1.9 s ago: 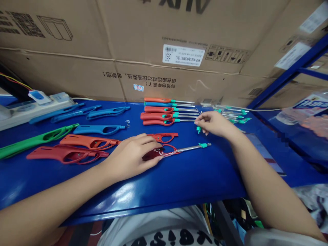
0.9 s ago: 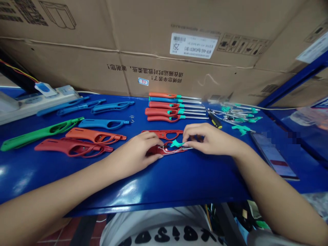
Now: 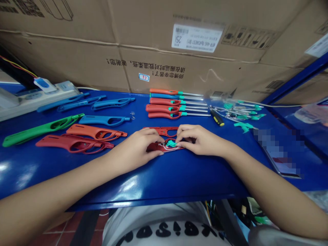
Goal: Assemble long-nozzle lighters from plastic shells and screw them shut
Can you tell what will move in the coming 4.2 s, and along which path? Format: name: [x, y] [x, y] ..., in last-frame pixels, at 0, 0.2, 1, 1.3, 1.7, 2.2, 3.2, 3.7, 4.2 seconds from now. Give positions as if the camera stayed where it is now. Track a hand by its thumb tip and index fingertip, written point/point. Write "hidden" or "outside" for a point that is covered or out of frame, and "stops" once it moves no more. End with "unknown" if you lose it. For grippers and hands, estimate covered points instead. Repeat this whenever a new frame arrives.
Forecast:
red lighter shell with metal nozzle: [165, 148] [165, 148] [164, 148] [165, 148] [165, 148] [172, 146] stops
left hand: [162, 151]/[166, 145] [162, 151]/[166, 144] [163, 153]/[166, 145] [163, 151]/[167, 144] [164, 151]/[173, 141] [165, 151]/[175, 147] [160, 151]/[169, 143] stops
right hand: [178, 145]/[177, 148] [179, 145]/[179, 150] [177, 147]/[178, 152] [181, 146]/[179, 150] [181, 143]/[175, 142] [221, 104]/[216, 98] [232, 108]/[230, 106] stops

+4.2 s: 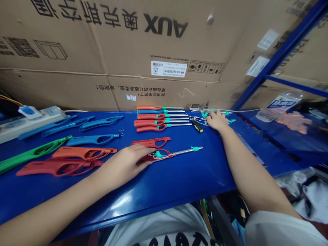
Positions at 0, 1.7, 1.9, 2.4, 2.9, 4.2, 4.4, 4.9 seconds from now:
red lighter shell with metal nozzle: [159, 156] [159, 156] [158, 156] [150, 157] [149, 159] [152, 154] stops
small clear gas tank: hidden hidden [203, 100] [154, 148] [147, 142] [148, 147] [149, 146] [146, 150]
left hand: [149, 161]/[157, 151] [151, 161]/[157, 152] [154, 162]/[159, 143] [155, 154]/[157, 138] [151, 143]/[152, 140] [151, 146]/[152, 153] [151, 146]/[151, 153] [153, 151]/[156, 150]

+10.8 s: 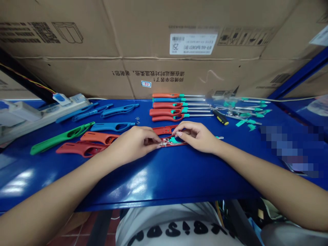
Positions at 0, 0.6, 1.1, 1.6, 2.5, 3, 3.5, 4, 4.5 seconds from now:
left hand: [160, 145]/[163, 144] [160, 146]/[162, 146] [159, 144]/[161, 145] [161, 146]/[163, 146] [166, 151]/[176, 146] stops
right hand: [177, 134]/[174, 135] [177, 148]/[165, 148] [177, 150]/[165, 148] [175, 149]/[164, 148] [181, 143]/[178, 143] stops

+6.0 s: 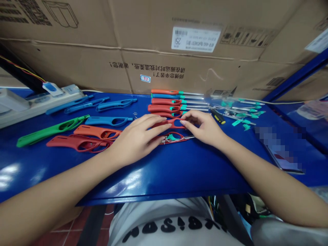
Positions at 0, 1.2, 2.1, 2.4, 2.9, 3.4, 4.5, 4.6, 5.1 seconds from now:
red lighter shell with metal nozzle: [172, 139] [167, 143] [167, 138] [168, 137] [169, 131] [165, 143] [169, 134] [169, 136] [162, 132]
red lighter cover half: [170, 124] [165, 138] [166, 135] [167, 133] [168, 128] [163, 140] [168, 132] [167, 133] [163, 130]
green nozzle collar: hidden [212, 133] [216, 133] [218, 133] [220, 134] [222, 137] [221, 123] [220, 124] [201, 122]
left hand: [163, 138]/[173, 129] [157, 144]/[157, 139] [161, 141]/[156, 138] [162, 138]/[158, 136] [162, 134]/[159, 131] [167, 131]/[158, 146] [164, 140]/[165, 133] [165, 141]/[166, 135] [162, 137]/[161, 133]
right hand: [181, 123]/[181, 123] [171, 145]/[170, 134] [174, 140]/[173, 135] [175, 136]/[181, 135] [182, 131]/[186, 130] [174, 150]/[170, 138] [184, 132]/[179, 133] [181, 136]/[175, 136] [191, 128]/[190, 115]

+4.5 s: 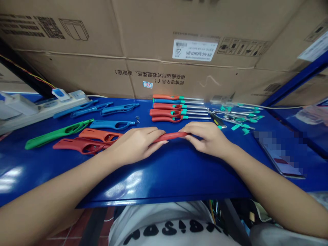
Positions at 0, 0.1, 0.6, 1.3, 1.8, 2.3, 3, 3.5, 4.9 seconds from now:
red lighter shell with metal nozzle: [170, 137] [170, 139] [164, 135] [167, 140] [167, 144] [166, 144] [167, 148] [164, 150] [169, 161]
red lighter cover half: [169, 135] [169, 137] [164, 134] [166, 138] [166, 142] [165, 142] [166, 146] [164, 147] [168, 159]
green nozzle collar: [220, 127] [219, 128] [201, 126] [180, 136] [179, 141] [177, 142] [178, 146] [176, 144] [172, 156]
left hand: [166, 143]/[166, 136] [167, 144]/[167, 138] [163, 140]/[162, 136] [167, 144]/[166, 142] [167, 148]/[167, 147] [168, 147]/[159, 156] [168, 151]/[159, 158] [173, 153]/[166, 155] [165, 162]/[164, 166]
right hand: [185, 136]/[179, 136] [182, 139]/[176, 139] [192, 132]/[190, 119] [181, 138]/[179, 135] [181, 141]/[179, 141] [180, 141]/[177, 141] [178, 147]/[179, 150] [179, 143]/[176, 142] [175, 155]/[174, 156]

